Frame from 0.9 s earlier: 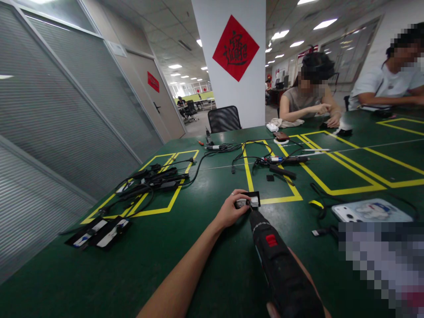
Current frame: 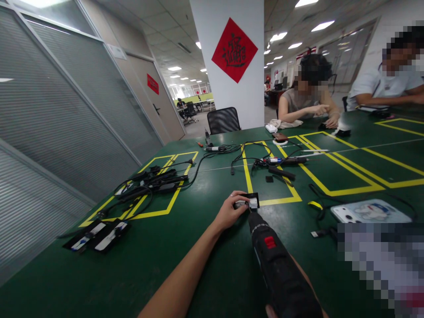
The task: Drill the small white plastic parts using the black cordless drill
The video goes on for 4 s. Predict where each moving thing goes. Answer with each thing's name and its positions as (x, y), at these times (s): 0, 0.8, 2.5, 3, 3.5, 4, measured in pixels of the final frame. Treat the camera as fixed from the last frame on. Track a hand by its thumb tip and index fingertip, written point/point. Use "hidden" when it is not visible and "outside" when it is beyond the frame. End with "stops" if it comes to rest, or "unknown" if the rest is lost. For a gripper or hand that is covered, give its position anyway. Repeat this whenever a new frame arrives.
right hand: (279, 296)/(285, 253) (279, 292)/(289, 252) (276, 293)/(283, 253) (277, 293)/(278, 255) (277, 291)/(273, 252) (277, 289)/(280, 249)

